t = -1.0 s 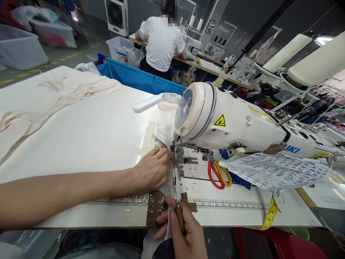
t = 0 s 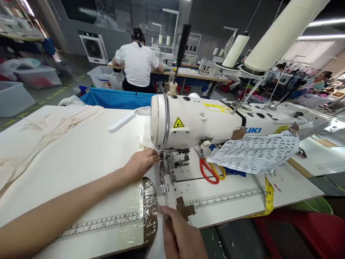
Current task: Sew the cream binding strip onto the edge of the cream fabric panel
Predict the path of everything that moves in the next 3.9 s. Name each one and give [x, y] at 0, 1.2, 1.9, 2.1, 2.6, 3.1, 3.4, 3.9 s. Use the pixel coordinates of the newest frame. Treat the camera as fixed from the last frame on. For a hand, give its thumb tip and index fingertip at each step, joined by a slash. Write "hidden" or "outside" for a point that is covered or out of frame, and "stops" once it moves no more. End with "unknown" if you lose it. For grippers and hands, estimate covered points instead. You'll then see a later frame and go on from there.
wooden-handled awl: [168, 218] [167, 174] stops
cream fabric panel: [158, 193] [159, 171] stops
right hand: [171, 215]/[161, 202] [172, 181]/[166, 173] stops

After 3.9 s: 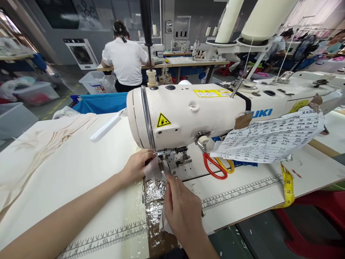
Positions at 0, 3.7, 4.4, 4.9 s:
wooden-handled awl: [167, 178] [188, 217] [176, 195] [174, 190]
cream fabric panel: [156, 173] [167, 228] [159, 217] [158, 209]
left hand: [157, 158]/[156, 162] [154, 171]/[163, 169] [153, 171]/[161, 168] [155, 174]/[161, 169]
right hand: [172, 185]/[165, 176] [177, 221]/[174, 212] [168, 200]/[167, 195] [168, 196]/[165, 190]

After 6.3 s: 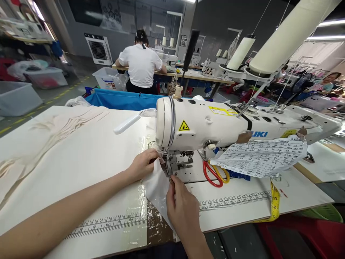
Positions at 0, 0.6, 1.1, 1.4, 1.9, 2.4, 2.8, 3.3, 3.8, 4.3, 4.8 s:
wooden-handled awl: [171, 179] [170, 178] [171, 179] [170, 178] [172, 185] [177, 226] [176, 219] [175, 210] [173, 203] [169, 190] [170, 195]
cream fabric panel: [158, 187] [157, 187] [158, 186] [158, 185] [158, 192] [163, 211] [164, 210] [166, 205] [166, 195] [160, 191] [160, 185]
left hand: [161, 160]/[162, 164] [161, 160]/[161, 164] [156, 161]/[161, 161] [160, 159]/[159, 163] [157, 164]/[164, 166] [161, 179]/[167, 168] [162, 180]/[167, 167] [163, 186]/[168, 172] [162, 187]/[168, 173] [158, 172]/[165, 164] [164, 185]/[165, 176]
right hand: [174, 185]/[170, 177] [174, 183]/[169, 175] [174, 183]/[170, 174] [174, 182]/[170, 175] [176, 193]/[172, 183] [180, 237]/[173, 219] [181, 230]/[173, 213] [180, 219]/[172, 205] [177, 212]/[170, 200] [175, 197]/[168, 189] [175, 200]/[169, 193]

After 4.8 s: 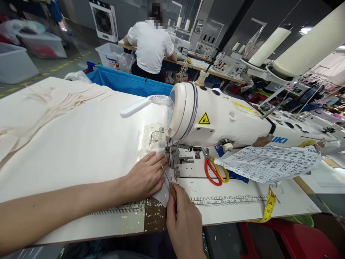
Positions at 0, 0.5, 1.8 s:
wooden-handled awl: [172, 188] [190, 199] [179, 193]
cream fabric panel: [162, 176] [160, 155] [157, 141]
cream binding strip: [179, 198] [179, 198] [167, 198]
left hand: [165, 177]/[166, 168] [165, 178]/[169, 166] [163, 172]/[167, 160]
right hand: [177, 194]/[170, 186] [187, 203]/[183, 195] [176, 196]/[172, 187]

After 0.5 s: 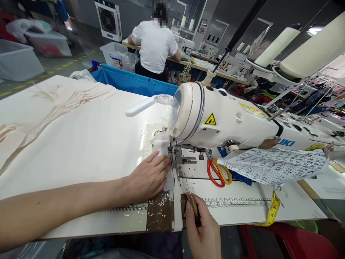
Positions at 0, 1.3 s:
wooden-handled awl: [192, 199] [182, 193]
cream fabric panel: [163, 155] [160, 140]
cream binding strip: [178, 205] [170, 197]
right hand: [189, 203]/[185, 195] [179, 195]/[174, 186]

